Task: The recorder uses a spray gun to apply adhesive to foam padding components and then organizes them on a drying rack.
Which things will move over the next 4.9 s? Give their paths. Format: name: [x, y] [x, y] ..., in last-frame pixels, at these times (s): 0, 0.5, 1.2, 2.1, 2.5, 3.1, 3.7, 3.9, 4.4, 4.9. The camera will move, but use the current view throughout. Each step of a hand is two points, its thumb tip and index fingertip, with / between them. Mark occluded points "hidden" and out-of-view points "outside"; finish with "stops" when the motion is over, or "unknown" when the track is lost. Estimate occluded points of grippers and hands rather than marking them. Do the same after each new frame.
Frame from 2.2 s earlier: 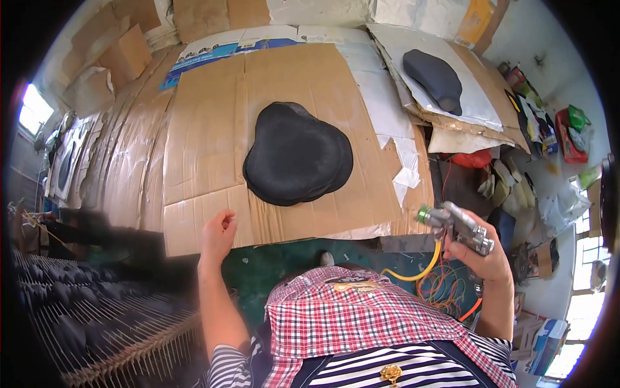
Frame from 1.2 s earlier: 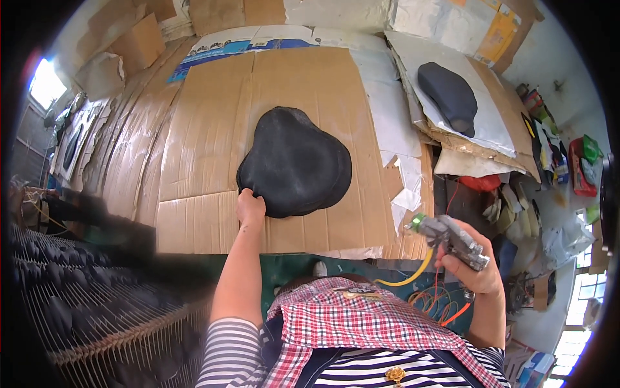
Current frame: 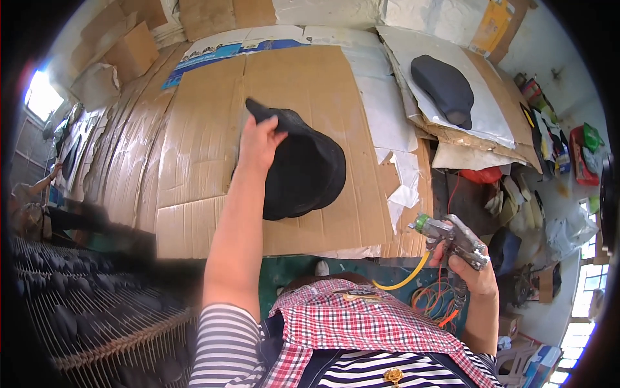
metal spray gun with green nozzle: [454, 238] [462, 236] [429, 208] [448, 258] [452, 257] [466, 226] [370, 201] [313, 197] [229, 231] [171, 299]
black saddle-shaped foam sheet: [286, 136] [189, 115] [142, 239] [145, 239] [163, 231] [166, 229] [94, 281] hidden hidden hidden
left hand: [274, 119]/[267, 105] [143, 115]/[142, 99] [104, 244]/[102, 228] [113, 247]/[102, 226] [118, 235]/[110, 215] [124, 230]/[116, 207] [73, 269]/[54, 243] unknown
right hand: [451, 261]/[446, 222] [457, 262]/[456, 219] [418, 235]/[417, 197] [442, 285]/[437, 239] [446, 283]/[443, 237] [457, 251]/[458, 211] [373, 215]/[360, 197] [321, 208]/[310, 203] [232, 242]/[227, 241] [178, 311]/[176, 304]

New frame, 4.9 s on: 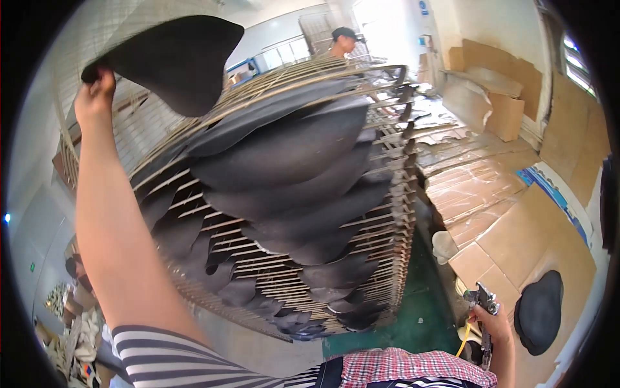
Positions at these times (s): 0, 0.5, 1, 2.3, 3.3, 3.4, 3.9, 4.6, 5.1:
metal spray gun with green nozzle: [482, 300] [476, 304] [548, 364] [542, 343] [508, 333] [524, 345] hidden hidden hidden
black saddle-shaped foam sheet: [540, 311] [540, 311] [540, 311] [583, 164] hidden hidden hidden hidden hidden
left hand: [89, 77]/[91, 65] [79, 197]/[78, 195] [512, 281]/[511, 278] [529, 65]/[529, 67] [155, 60]/[151, 57] outside [524, 260]/[522, 251] [511, 307]/[510, 302] [500, 310]/[499, 307]
right hand: [475, 309]/[476, 304] [468, 315]/[467, 307] [541, 369]/[546, 359] [534, 351]/[537, 339] [500, 345]/[503, 329] [516, 355]/[520, 339] unknown

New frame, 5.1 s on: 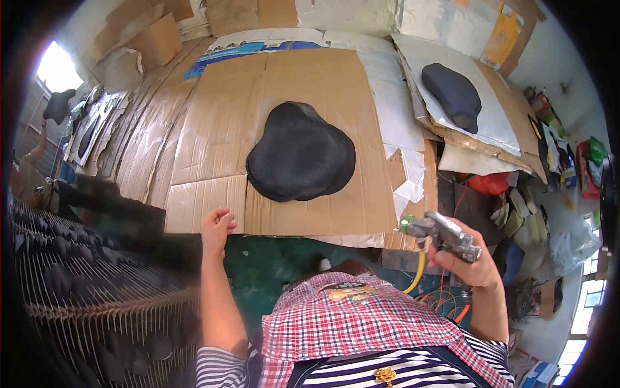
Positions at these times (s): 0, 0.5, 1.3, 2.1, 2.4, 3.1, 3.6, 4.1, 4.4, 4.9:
metal spray gun with green nozzle: [443, 233] [439, 187] [447, 208] [460, 195] [443, 196] [355, 166] [235, 175] [149, 226] [156, 245] [175, 239]
black saddle-shaped foam sheet: [300, 154] [300, 154] [299, 153] [302, 153] [297, 151] [92, 100] hidden hidden hidden hidden
left hand: [229, 215]/[229, 211] [258, 200]/[258, 198] [256, 183]/[254, 180] [261, 173]/[258, 172] [267, 167]/[259, 161] unknown
right hand: [436, 256]/[431, 218] [429, 203]/[426, 173] [437, 237]/[431, 199] [451, 218]/[451, 180] [437, 223]/[432, 189] [355, 183]/[349, 173] [241, 192]/[232, 185] [157, 246]/[154, 242] [158, 260]/[154, 251] [178, 253]/[173, 243]

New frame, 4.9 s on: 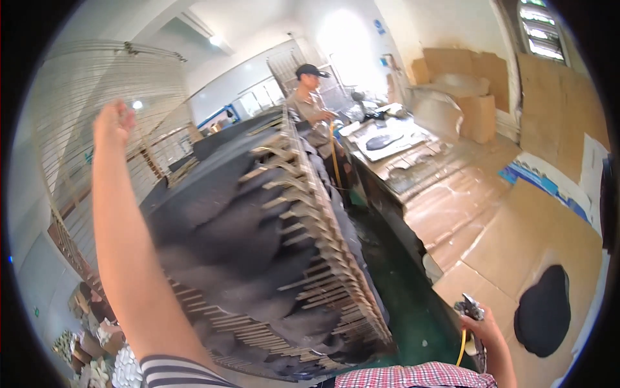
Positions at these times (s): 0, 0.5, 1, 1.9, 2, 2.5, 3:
metal spray gun with green nozzle: [470, 308] [553, 355] hidden hidden hidden hidden hidden
left hand: [123, 97]/[121, 101] [496, 276]/[496, 271] [487, 303]/[487, 300] [504, 319]/[505, 314] [507, 314]/[508, 308] [510, 315]/[507, 312] [514, 311]/[513, 308]
right hand: [463, 319]/[464, 309] [543, 365]/[551, 349] unknown

